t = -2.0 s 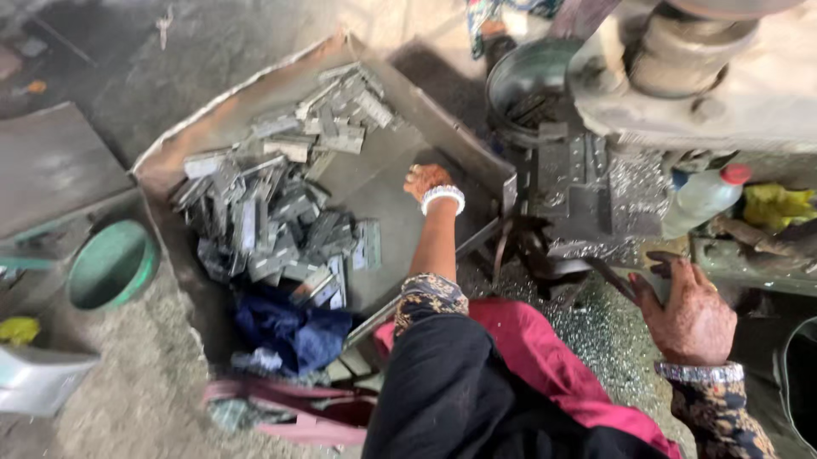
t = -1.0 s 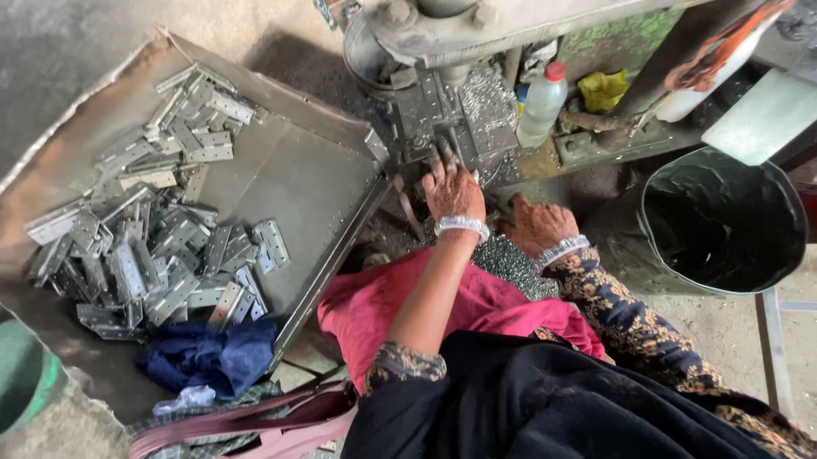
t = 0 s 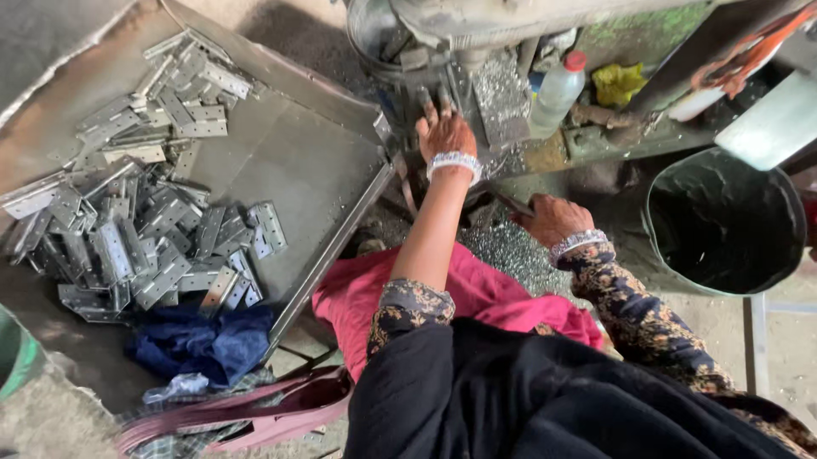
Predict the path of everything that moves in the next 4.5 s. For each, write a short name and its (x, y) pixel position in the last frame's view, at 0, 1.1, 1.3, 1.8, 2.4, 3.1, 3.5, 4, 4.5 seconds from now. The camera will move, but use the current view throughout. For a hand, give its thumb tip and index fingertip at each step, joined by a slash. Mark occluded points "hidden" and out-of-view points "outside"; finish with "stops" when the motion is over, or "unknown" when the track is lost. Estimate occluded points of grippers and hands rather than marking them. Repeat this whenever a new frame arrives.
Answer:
bent metal press lever: (506, 199) (506, 200) (511, 198) (505, 194) (502, 201) (500, 210) (501, 210) (477, 190) (477, 182)
steel hinge: (440, 96) (446, 108) (468, 155) (464, 133) (449, 110) (447, 90) (446, 81) stops
steel hinge: (267, 228) (267, 228) (267, 228) (267, 228) (267, 228) (267, 228) (267, 228) (277, 197) (352, 169)
left hand: (459, 130)/(456, 125) (468, 145)/(459, 127) (471, 171)/(481, 155) (476, 159)/(460, 151) (472, 137)/(459, 134) (455, 126)/(450, 115) (457, 119)/(449, 104) (292, 203)/(295, 209) (258, 206)/(224, 204)
right hand: (515, 225)/(541, 223) (520, 211)/(539, 194) (519, 201)/(540, 180) (507, 207)/(529, 195) (512, 231)/(533, 228) (508, 234)/(527, 231) (510, 236)/(529, 232) (501, 193)/(515, 183) (509, 185)/(520, 183)

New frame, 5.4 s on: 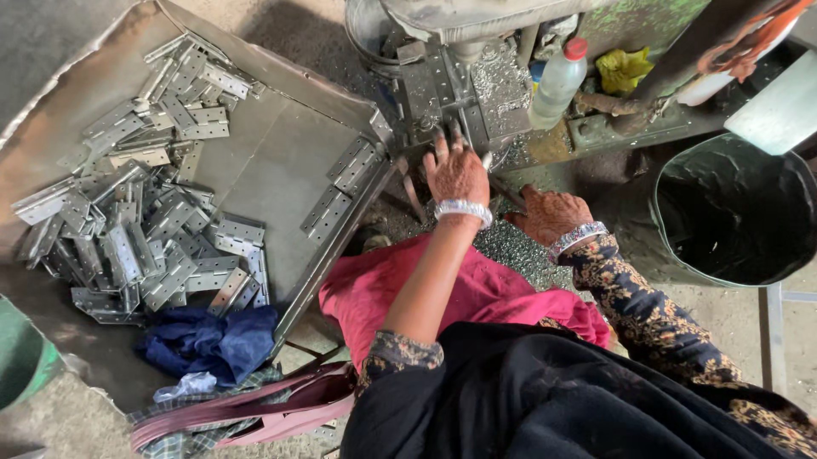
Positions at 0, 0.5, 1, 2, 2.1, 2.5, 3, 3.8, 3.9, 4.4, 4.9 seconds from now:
bent metal press lever: (506, 193) (507, 205) (508, 198) (507, 203) (515, 210) (500, 191) (508, 206) (506, 199) (506, 213) stops
steel hinge: (452, 130) (441, 114) (440, 94) (474, 111) (471, 100) (448, 122) (443, 125) (440, 96) (441, 93) (437, 83) (429, 87)
left hand: (483, 155)/(465, 156) (470, 139)/(458, 127) (458, 124)/(452, 118) (478, 134)/(481, 113) (489, 123)/(487, 114) (471, 150)/(462, 152) (472, 143)/(457, 136) (457, 128)/(456, 125) (459, 129)/(454, 124) (450, 119)/(445, 116) (452, 120)/(444, 105)
right hand: (505, 218)/(531, 198) (518, 227)/(540, 223) (516, 225)/(545, 224) (510, 227)/(535, 216) (512, 229)/(536, 221) (505, 214)/(533, 204) (517, 229)/(539, 220) (516, 229)/(536, 223) (514, 229)/(531, 217) (510, 229)/(524, 223) (508, 239)/(525, 236)

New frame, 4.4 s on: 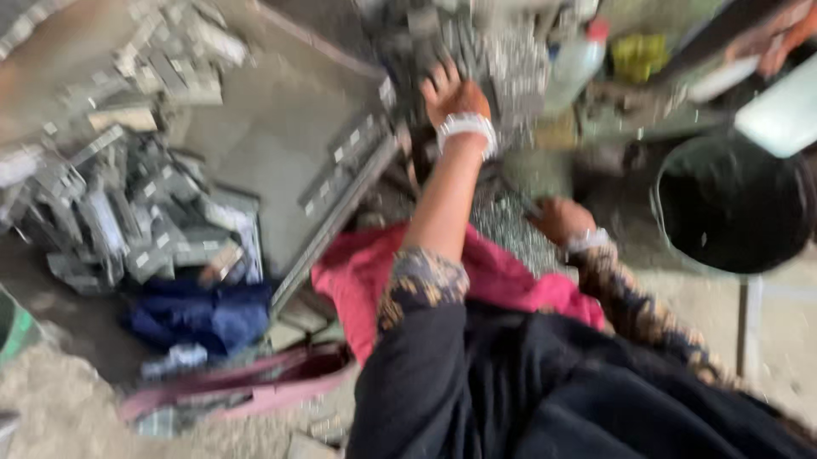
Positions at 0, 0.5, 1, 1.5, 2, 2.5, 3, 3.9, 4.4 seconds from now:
bent metal press lever: (516, 194) (512, 195) (499, 163) (496, 170) (515, 179) (511, 192) (508, 190) (512, 181) (521, 184)
steel hinge: (357, 142) (357, 142) (357, 142) (347, 131) (472, 109) (456, 86) (451, 74) (456, 65) (469, 78)
left hand: (467, 94)/(461, 91) (470, 95)/(461, 78) (359, 141)/(326, 109) (359, 140)/(332, 139) (486, 137)/(482, 124) (490, 112)/(467, 89) (478, 110)/(469, 89) (475, 105)/(464, 95) (498, 92)/(491, 93)
right hand: (520, 213)/(534, 208) (517, 223)/(533, 221) (519, 174)/(537, 154) (515, 184)/(533, 169) (523, 198)/(544, 179) (518, 214)/(538, 210) (517, 213)/(534, 209) (523, 196)/(547, 180) (518, 196)/(541, 178)

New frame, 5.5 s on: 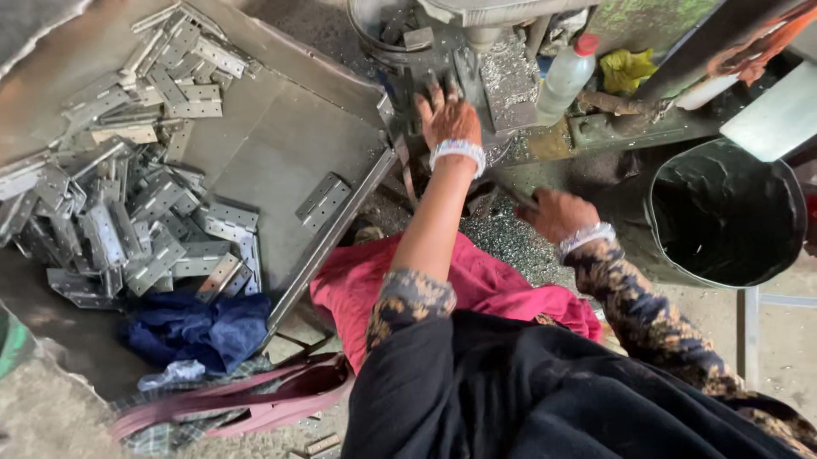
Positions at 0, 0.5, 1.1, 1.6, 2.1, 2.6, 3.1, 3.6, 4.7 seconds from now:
steel hinge: (451, 79) (452, 55) (459, 63) (459, 63) hidden hidden hidden hidden hidden
steel hinge: (323, 201) (323, 201) (317, 188) (398, 141) (450, 99) (453, 86) (446, 76) (449, 74) (455, 105)
left hand: (467, 113)/(462, 102) (467, 99)/(459, 88) (330, 195)/(296, 169) (389, 155)/(388, 141) (480, 124)/(466, 121) (478, 113)/(466, 102) (470, 106)/(462, 98) (474, 109)/(462, 92) (477, 133)/(465, 127)
right hand: (521, 224)/(542, 220) (519, 221)/(535, 209) (520, 193)/(536, 178) (516, 211)/(536, 188) (514, 206)/(538, 200) (517, 217)/(537, 217) (513, 221)/(530, 220) (521, 216)/(542, 205) (508, 208)/(531, 196)

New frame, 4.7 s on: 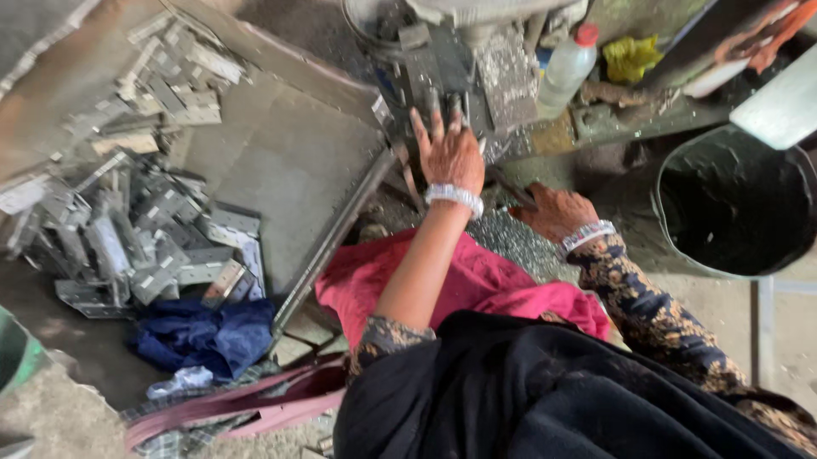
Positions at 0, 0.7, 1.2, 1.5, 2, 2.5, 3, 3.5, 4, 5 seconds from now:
bent metal press lever: (511, 189) (511, 185) (512, 200) (512, 185) (516, 187) (501, 175) (501, 167) stops
steel hinge: (449, 106) (449, 81) (450, 67) (447, 59) (453, 58) (458, 49) stops
steel hinge: (234, 226) (234, 226) (234, 226) (234, 226) (234, 226) (274, 203) (330, 160) stops
steel hinge: hidden hidden hidden hidden hidden hidden (253, 250) (274, 194) (293, 180) (305, 184)
left hand: (473, 134)/(461, 128) (475, 108)/(462, 98) (468, 107)/(457, 91) (462, 93)/(454, 80) (435, 91)/(419, 61) (278, 202)/(265, 208) (290, 244)/(250, 254) (297, 200)/(280, 195) (297, 192)/(300, 198) (285, 215)/(243, 192)
right hand: (506, 210)/(530, 196) (527, 220)/(548, 215) (519, 220)/(540, 209) (525, 219)/(548, 207) (526, 213)/(548, 200) (531, 196)/(550, 187) (534, 190)/(556, 187) (532, 191)/(552, 180) (528, 185)/(550, 183) (519, 197)/(537, 176)

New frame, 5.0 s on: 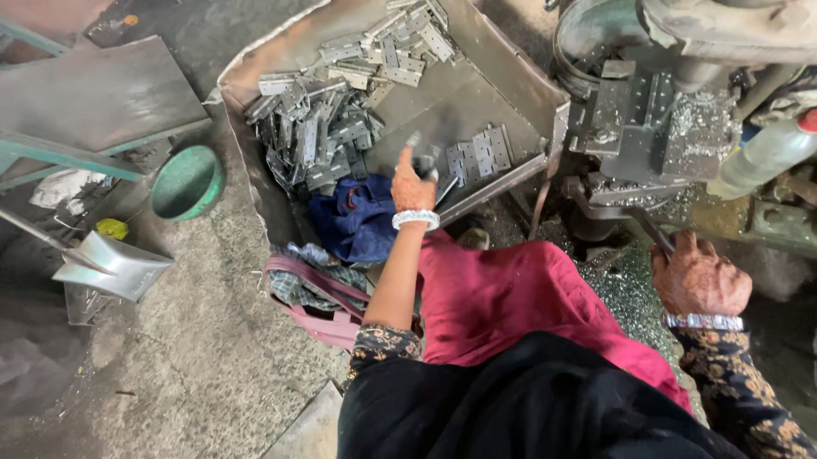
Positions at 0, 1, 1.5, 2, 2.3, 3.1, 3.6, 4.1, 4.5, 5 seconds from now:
bent metal press lever: (641, 219) (642, 231) (639, 235) (634, 245) (635, 244) (645, 226) (647, 233) (633, 253) (633, 250) (638, 248)
steel hinge: (425, 170) (629, 149) (618, 133) (626, 122) (626, 109) (639, 152) (631, 142) (632, 135) (634, 121) (635, 110)
left hand: (436, 176)/(416, 145) (638, 182)/(631, 171) (641, 166)/(621, 156) (637, 156)/(636, 140) (636, 142)/(634, 121) (623, 182)/(625, 164) (641, 172)/(629, 172) (637, 168)/(627, 165) (637, 159)/(629, 151) (623, 157)/(625, 143)
right hand: (653, 253)/(683, 242) (632, 261)/(669, 241) (637, 265)/(661, 269) (637, 268)/(659, 278) (642, 265)/(666, 278) (650, 249)/(680, 242) (639, 250)/(666, 246) (630, 277)/(653, 287) (630, 273)/(651, 283) (636, 272)/(659, 279)

